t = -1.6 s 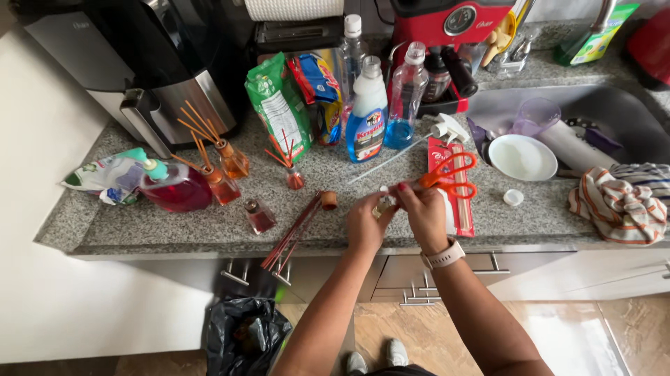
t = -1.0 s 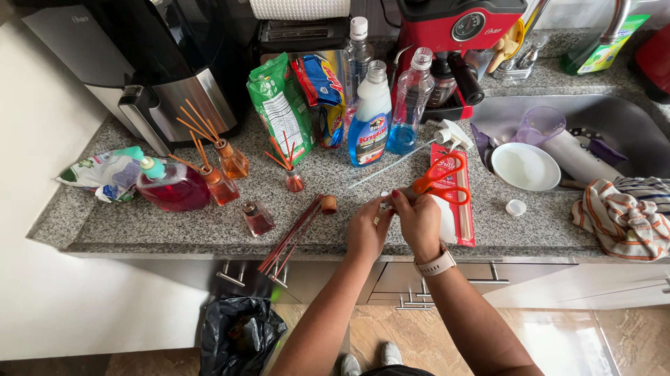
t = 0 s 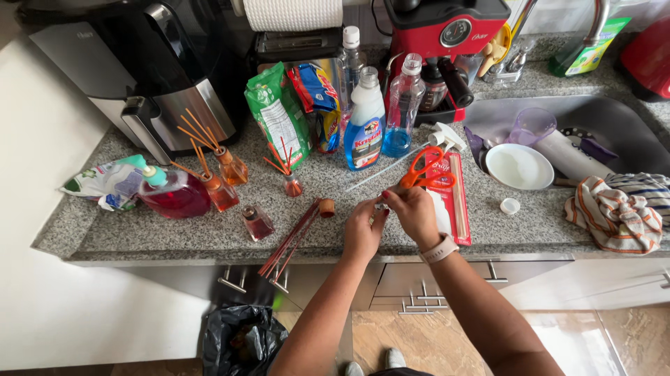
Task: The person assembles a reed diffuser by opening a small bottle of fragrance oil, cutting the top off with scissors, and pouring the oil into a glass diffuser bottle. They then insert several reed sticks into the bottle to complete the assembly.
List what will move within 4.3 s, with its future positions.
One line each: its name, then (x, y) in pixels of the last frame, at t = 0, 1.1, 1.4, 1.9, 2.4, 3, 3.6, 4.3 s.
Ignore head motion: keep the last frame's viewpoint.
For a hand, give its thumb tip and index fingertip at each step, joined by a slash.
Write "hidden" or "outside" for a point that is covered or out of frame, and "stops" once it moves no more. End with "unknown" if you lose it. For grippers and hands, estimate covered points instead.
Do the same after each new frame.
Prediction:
orange-handled scissors: (417, 178) (395, 171) (404, 162) (439, 155) (406, 165) (394, 160) (392, 174) (411, 166)
right hand: (379, 192)/(380, 195) (369, 195)/(389, 199) (380, 187)/(381, 191) (406, 176)/(406, 180) (379, 188)/(384, 192) (369, 191)/(389, 195) (375, 197)/(387, 193) (385, 191)/(388, 190)

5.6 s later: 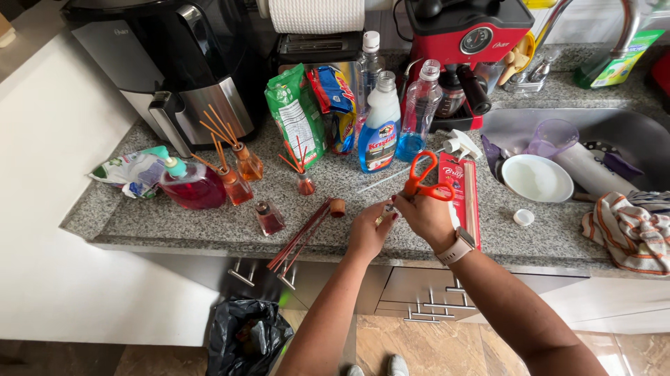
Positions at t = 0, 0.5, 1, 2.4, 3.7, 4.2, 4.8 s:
orange-handled scissors: (419, 185) (461, 166) (446, 192) (447, 241) stops
right hand: (389, 201)/(400, 206) (415, 183)/(420, 188) (458, 205)/(462, 203) (387, 202)/(387, 203) (387, 199)/(386, 203) (393, 207)/(393, 212) (386, 203)/(395, 205)

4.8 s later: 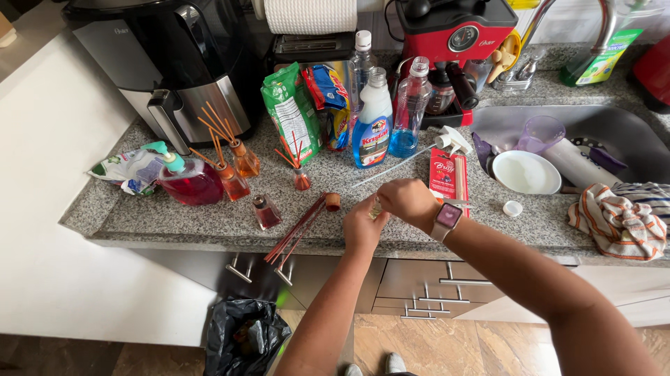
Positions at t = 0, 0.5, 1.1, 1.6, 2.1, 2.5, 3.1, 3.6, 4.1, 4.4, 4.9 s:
left hand: (387, 209)/(379, 194) (386, 209)/(375, 194) (381, 215)/(374, 192) (386, 212)/(374, 194) (389, 215)/(374, 200) (390, 209)/(372, 204) (387, 213)/(373, 194) (387, 210)/(369, 202) (389, 208)/(368, 204) (389, 211)/(365, 203) (370, 210)/(354, 192)
right hand: (379, 196)/(389, 198) (391, 192)/(384, 191) (393, 187)/(393, 178) (379, 194)/(379, 191) (385, 198)/(387, 201) (377, 195)/(383, 196) (376, 192)/(376, 188) (377, 193)/(377, 192) (389, 200)/(386, 203) (390, 207)/(389, 206) (389, 216)/(392, 206)

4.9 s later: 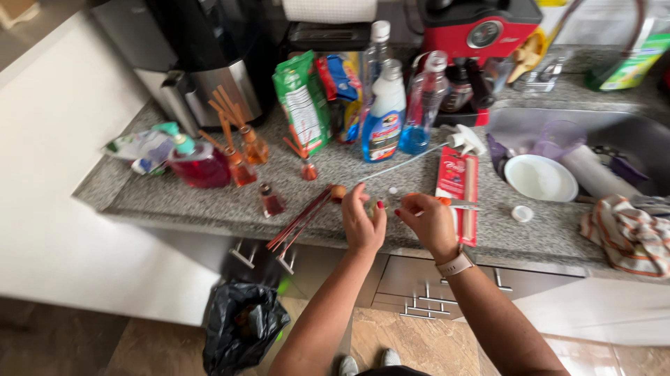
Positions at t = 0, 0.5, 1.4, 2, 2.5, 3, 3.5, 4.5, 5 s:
small clear bottle of yellow fragrance oil: (374, 208) (377, 204) (389, 184) (546, 165) (626, 146) (627, 134) (626, 129) (619, 130) (617, 129)
square glass diffuser bottle with reddish liquid: (271, 200) (271, 200) (329, 181) (493, 170) (560, 154) stops
left hand: (378, 204)/(363, 185) (281, 211)/(245, 200) (340, 197)/(328, 167) (502, 185)/(502, 153) (569, 170)/(568, 138) (573, 161)/(571, 131) stops
right hand: (397, 212)/(401, 202) (370, 214)/(380, 188) (382, 197)/(392, 170) (528, 178)/(546, 152) (597, 161)/(608, 131) (598, 151)/(605, 120) (603, 148)/(604, 118) (604, 149)/(598, 121) (605, 149)/(597, 121)

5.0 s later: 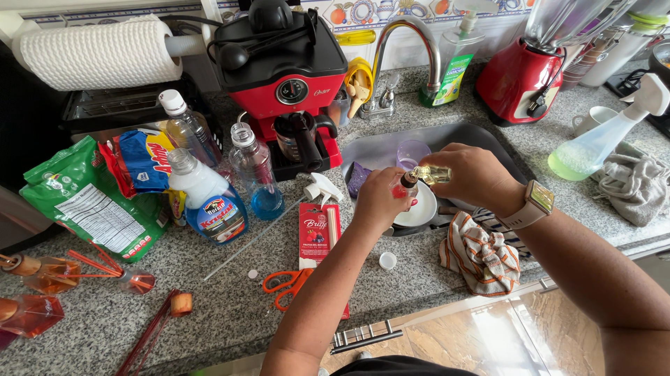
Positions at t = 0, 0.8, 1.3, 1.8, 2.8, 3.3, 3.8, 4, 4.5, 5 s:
small clear bottle of yellow fragrance oil: (432, 174) (432, 175) (433, 176) (430, 177) (390, 193) (389, 185) (421, 177) (425, 175) stops
square glass diffuser bottle with reddish liquid: (404, 189) (403, 190) (403, 190) (402, 190) (357, 200) (359, 199) (390, 192) stops
left hand: (412, 203)/(403, 173) (411, 202)/(402, 174) (411, 203)/(402, 174) (409, 203)/(401, 174) (371, 207)/(355, 179) (373, 208)/(356, 181) (401, 205)/(387, 179) (404, 204)/(392, 178) stops
right hand: (432, 189)/(419, 161) (433, 190)/(419, 162) (433, 190)/(420, 163) (432, 191)/(420, 163) (388, 203)/(379, 176) (385, 199)/(378, 168) (416, 190)/(404, 163) stops

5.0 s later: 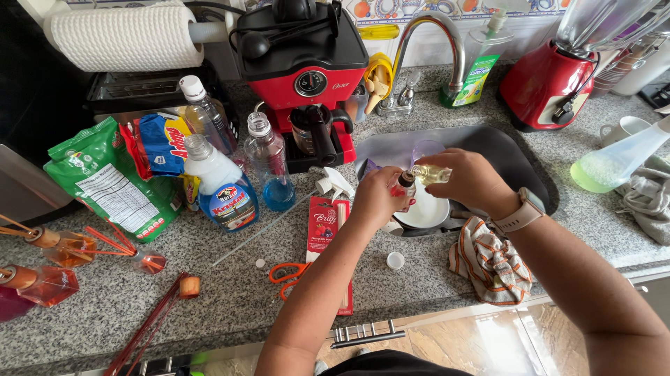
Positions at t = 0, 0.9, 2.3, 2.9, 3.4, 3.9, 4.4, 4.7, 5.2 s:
small clear bottle of yellow fragrance oil: (432, 173) (370, 238) (363, 252) stops
square glass diffuser bottle with reddish liquid: (403, 189) (285, 262) (212, 317) (212, 317) (220, 309) (232, 299) (223, 297) (218, 305) (225, 298)
round wooden diffuser cap: (189, 286) (189, 286) (194, 282) (200, 282) (214, 292) (219, 297) (207, 295) (204, 297) (214, 291)
bunch of dark red reed sticks: (146, 328) (146, 328) (146, 328) (146, 328) (146, 328) (146, 328) (146, 328) (165, 309) (147, 304)
left hand: (411, 200)/(402, 173) (301, 267)/(282, 242) (204, 290)/(186, 280) (209, 294)/(190, 269) (228, 320)/(210, 280) (240, 307)/(226, 284) (227, 314)/(199, 279) (164, 334)/(145, 328) (147, 335)/(146, 334)
right hand: (427, 190)/(417, 158) (371, 255)/(359, 226) (266, 285)/(266, 274) (198, 315)/(200, 270) (222, 299)/(204, 281) (223, 302)/(207, 295) (203, 312)/(191, 258) (204, 326)/(197, 304) (199, 337)/(193, 324)

